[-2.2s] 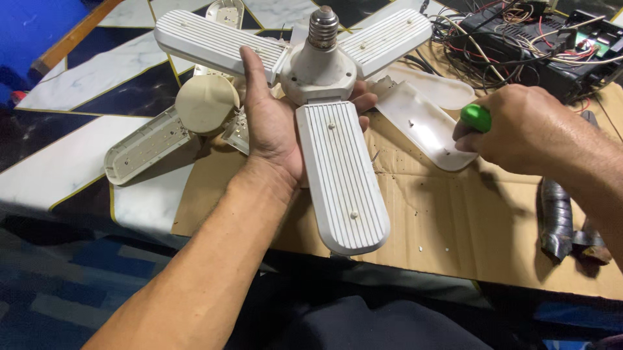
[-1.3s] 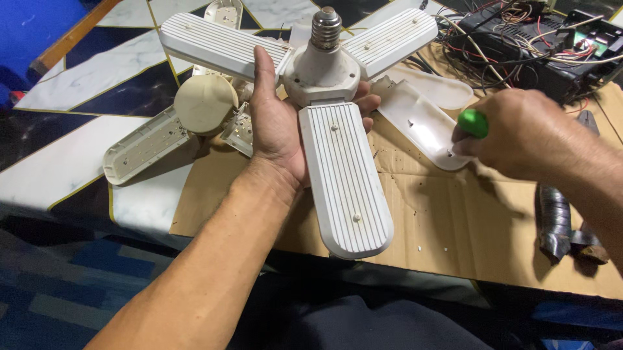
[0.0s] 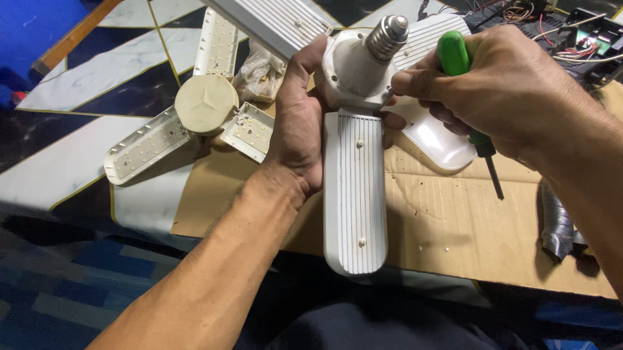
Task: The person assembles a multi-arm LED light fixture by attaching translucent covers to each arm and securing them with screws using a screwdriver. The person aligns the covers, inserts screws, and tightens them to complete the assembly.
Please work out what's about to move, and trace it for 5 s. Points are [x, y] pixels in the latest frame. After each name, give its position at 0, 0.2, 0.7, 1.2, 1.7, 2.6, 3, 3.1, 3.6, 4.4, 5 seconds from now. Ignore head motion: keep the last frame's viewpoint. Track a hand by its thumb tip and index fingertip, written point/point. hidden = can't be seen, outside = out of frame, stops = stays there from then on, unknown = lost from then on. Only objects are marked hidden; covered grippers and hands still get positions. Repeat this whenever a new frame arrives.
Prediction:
white three-arm LED light fixture: [357, 71] [360, 69] [353, 68] [335, 72] [330, 79] [333, 78] [337, 78] [334, 78] [321, 73] [316, 71] [319, 76]
green-handled screwdriver: [468, 105] [471, 117] [464, 133] [491, 85] [484, 26] [459, 40] [459, 45] [455, 45] [444, 47] stops
left hand: [313, 42]/[387, 69] [351, 70]/[390, 82] [384, 88]/[392, 94] [364, 90]/[367, 95] [361, 101]/[361, 105] [365, 99]/[365, 102] [367, 103]/[361, 102] [364, 103]/[358, 102] [352, 101]/[344, 96] [348, 100]/[341, 97] [347, 105]/[341, 102]
right hand: [405, 82]/[412, 96] [408, 80]/[412, 98] [401, 72]/[407, 102] outside/[475, 30] outside/[487, 30] outside/[493, 36] outside/[497, 33] outside/[499, 34] outside/[503, 36] outside/[492, 38] outside/[500, 15]

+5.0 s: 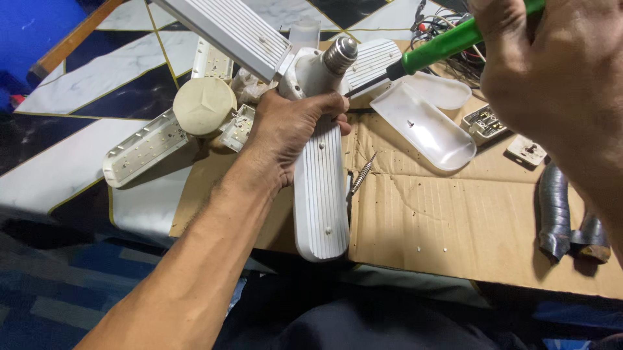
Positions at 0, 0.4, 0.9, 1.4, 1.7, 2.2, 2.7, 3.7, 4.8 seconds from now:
left hand: [344, 106]/[338, 104] [340, 104]/[334, 97] [342, 105]/[335, 102] [340, 105]/[331, 95] [341, 108]/[334, 97] [342, 106]/[332, 97] [339, 104]/[331, 98] [339, 98]/[329, 89] [341, 103]/[331, 92]
right hand: outside/[493, 15] [469, 17]/[481, 46] [483, 2]/[491, 53] [496, 3]/[491, 48] [481, 23]/[490, 34] [483, 38]/[496, 41] [460, 22]/[484, 26] [459, 31]/[474, 36] [461, 31]/[479, 25]

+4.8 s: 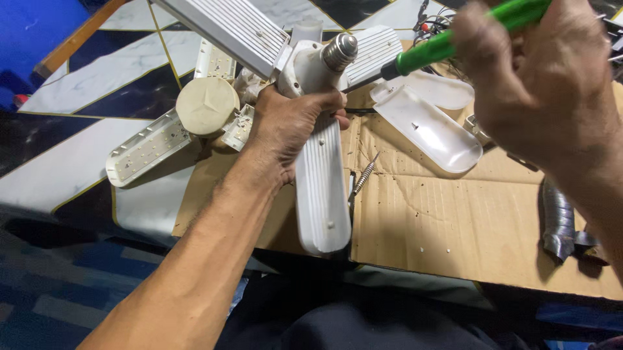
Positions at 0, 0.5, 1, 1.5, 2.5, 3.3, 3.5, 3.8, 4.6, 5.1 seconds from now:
right hand: [464, 31]/[482, 25] [467, 33]/[480, 22] [457, 29]/[475, 35] [463, 28]/[466, 50] [469, 33]/[472, 33] [451, 34]/[484, 37] [459, 47]/[482, 32] [468, 29]/[483, 31] [452, 25]/[462, 38] [450, 18]/[465, 38]

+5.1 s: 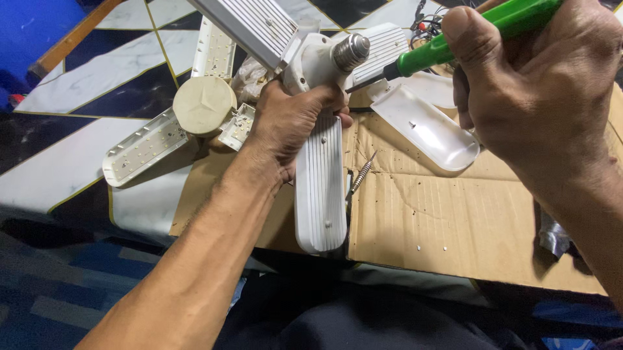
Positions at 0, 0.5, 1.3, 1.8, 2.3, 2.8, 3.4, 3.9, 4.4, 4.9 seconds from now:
white three-arm LED light fixture: [319, 69] [306, 67] [336, 53] [328, 46] [319, 65] [327, 80] [318, 79] [320, 81] [348, 81] [353, 76]
green-handled screwdriver: [443, 49] outside [434, 65] [422, 79] [494, 38] [462, 66] [436, 105] [471, 85] [437, 66] [434, 69]
small metal screw: [413, 124] [413, 124] [413, 124] [413, 124] [413, 124] [413, 124] hidden hidden [379, 89] [378, 90]
left hand: [340, 98]/[337, 89] [326, 84]/[333, 87] [271, 75]/[327, 69] [329, 52]/[346, 40] [299, 57]/[331, 53] [300, 60]/[353, 79] [289, 61]/[341, 83] [289, 62]/[343, 81] [319, 61]/[369, 82] [349, 77]/[376, 93]
right hand: [449, 14]/[464, 35] outside/[503, 7] [406, 129]/[415, 66] [391, 107]/[410, 73] [484, 68]/[491, 26] [443, 85]/[457, 67] [413, 129]/[425, 133] [429, 102]/[437, 116] [393, 80]/[406, 96] [393, 81]/[406, 98]

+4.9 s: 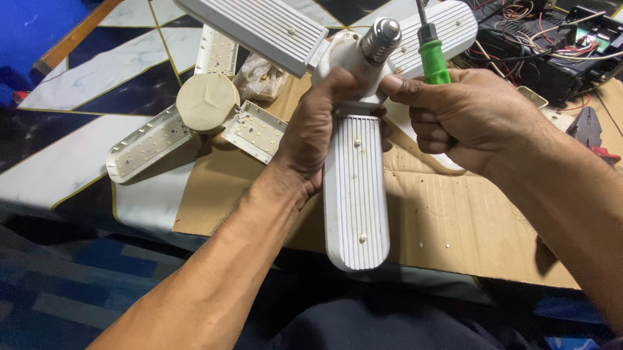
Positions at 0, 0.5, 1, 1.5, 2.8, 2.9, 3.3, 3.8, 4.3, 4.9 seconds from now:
white three-arm LED light fixture: [354, 75] [349, 74] [318, 76] [320, 75] [320, 80] stops
green-handled screwdriver: [436, 68] [437, 70] [460, 48] [446, 37] [449, 43] [445, 49] [453, 49] [450, 52] [443, 54] [443, 59]
left hand: [351, 76]/[377, 92] [378, 93]/[383, 101] [347, 92]/[344, 95] [353, 96]/[347, 96] [353, 105]/[337, 93] [349, 106]/[336, 98] [351, 106]/[334, 93] [348, 107]/[335, 98] [345, 108]/[335, 104] [347, 105]/[338, 100]
right hand: [395, 81]/[408, 97] [408, 72]/[405, 97] [462, 54]/[473, 19] [483, 19]/[475, 29] outside/[485, 18] [481, 3]/[491, 27] [492, 6]/[500, 36] [484, 12]/[497, 19] [454, 31]/[484, 30] [454, 27]/[487, 31]

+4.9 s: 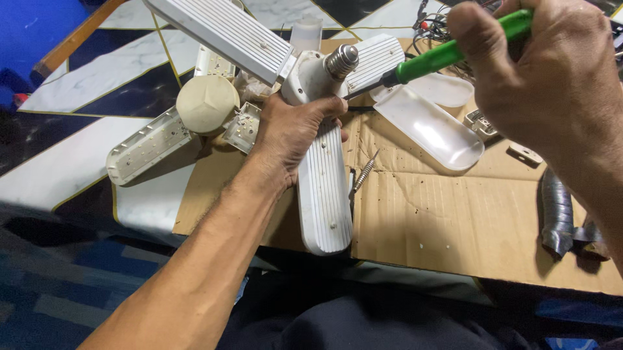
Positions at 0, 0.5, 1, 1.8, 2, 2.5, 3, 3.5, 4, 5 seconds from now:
right hand: [450, 26]/[483, 29] [463, 20]/[476, 19] [457, 37]/[488, 39] [451, 38]/[477, 37] [460, 36]/[485, 37] [451, 50]/[475, 41] [456, 40]/[481, 42] [456, 39]/[487, 41] [448, 49]/[487, 44] [447, 37]/[463, 31]

